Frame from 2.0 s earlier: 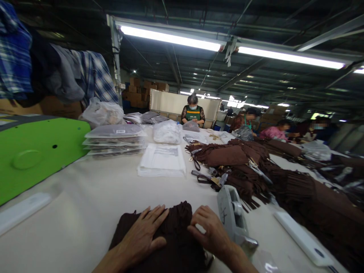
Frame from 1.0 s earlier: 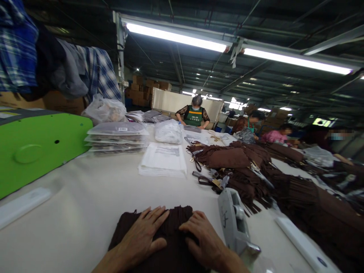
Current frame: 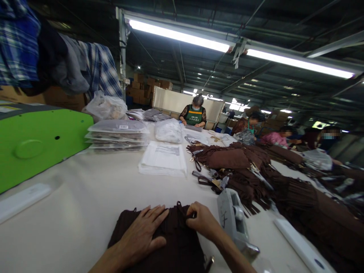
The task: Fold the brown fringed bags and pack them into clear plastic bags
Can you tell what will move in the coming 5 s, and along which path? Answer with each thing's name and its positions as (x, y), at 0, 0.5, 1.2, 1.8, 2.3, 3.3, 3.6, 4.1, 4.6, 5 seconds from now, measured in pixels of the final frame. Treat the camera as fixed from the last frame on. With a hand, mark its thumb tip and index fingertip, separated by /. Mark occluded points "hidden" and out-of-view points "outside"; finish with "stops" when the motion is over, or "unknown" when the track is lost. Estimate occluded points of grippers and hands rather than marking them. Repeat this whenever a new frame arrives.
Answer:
brown fringed bag with paper tag: (166, 243) (167, 244) (166, 244) (166, 244) (167, 243) (154, 244) (152, 242) (155, 240) (154, 254) (161, 252)
left hand: (165, 241)/(170, 212) (166, 241)/(170, 213) (165, 240)/(170, 213) (164, 241)/(170, 213) (165, 242)/(170, 213) (138, 222)/(145, 209) (124, 256)/(138, 226) (139, 265)/(153, 220) outside/(154, 229) outside/(150, 248)
right hand: (193, 222)/(189, 219) (195, 231)/(190, 229) (193, 223)/(188, 218) (194, 229)/(193, 229) (187, 220)/(179, 218) (173, 225)/(169, 204) (177, 259)/(168, 223) (169, 258)/(161, 218) (168, 262)/(160, 223) outside

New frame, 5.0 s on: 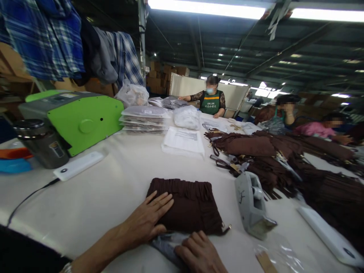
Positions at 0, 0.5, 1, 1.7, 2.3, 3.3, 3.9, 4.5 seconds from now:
brown fringed bag with paper tag: (184, 207) (181, 207) (182, 204) (183, 202) (183, 203) (186, 197) (178, 200) (185, 188)
left hand: (166, 230)/(175, 203) (134, 220)/(138, 206) (139, 211)/(140, 217) (144, 210)/(138, 220) (149, 243)/(145, 203) (149, 185)/(158, 184) (145, 191)/(148, 188) (184, 185)/(183, 170)
right hand: (177, 263)/(177, 251) (170, 245)/(175, 243) (169, 233)/(172, 231) (179, 224)/(171, 227) (179, 231)/(178, 234) (174, 209)/(168, 198) (160, 181)/(163, 180) (194, 190)/(194, 175)

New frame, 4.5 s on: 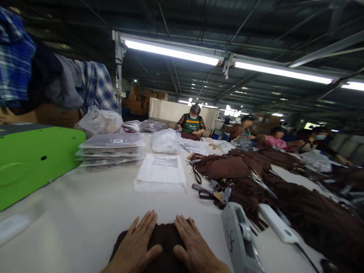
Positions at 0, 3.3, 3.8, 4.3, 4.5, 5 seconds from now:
brown fringed bag with paper tag: (162, 250) hidden hidden outside stops

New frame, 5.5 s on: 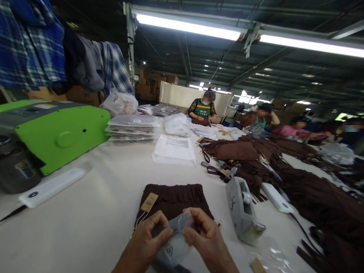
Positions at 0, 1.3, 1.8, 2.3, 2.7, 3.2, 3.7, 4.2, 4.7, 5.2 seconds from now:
brown fringed bag with paper tag: (173, 209) (175, 198) hidden hidden hidden hidden hidden hidden (175, 204) (175, 204)
small translucent plastic packet: (176, 241) (174, 212) hidden hidden hidden hidden hidden hidden (176, 212) (176, 212)
left hand: (174, 228)/(167, 236) (172, 185)/(172, 169) (169, 158)/(167, 156) (172, 158)/(171, 157) (175, 154)/(175, 151) (176, 155)/(174, 155) (177, 157)/(174, 156) (176, 154)/(175, 154) (155, 155)/(153, 154) (151, 153)/(151, 155)
right hand: (185, 230)/(183, 215) (182, 189)/(179, 178) (181, 159)/(181, 159) (179, 159)/(179, 159) (179, 156)/(180, 156) (180, 157)/(181, 157) (180, 157)/(179, 158) (180, 155)/(179, 156) (196, 163)/(195, 163) (197, 161)/(202, 161)

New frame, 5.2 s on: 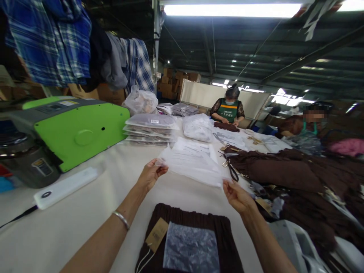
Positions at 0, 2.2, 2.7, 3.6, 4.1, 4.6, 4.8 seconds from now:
brown fringed bag with paper tag: (189, 244) hidden hidden (177, 239) (179, 234) (159, 223) (158, 215)
small translucent plastic packet: (191, 248) hidden hidden (179, 230) (181, 220) (162, 206) (161, 202)
clear plastic bag with printed text: (192, 162) hidden hidden (175, 237) (172, 235) (150, 231) (150, 220)

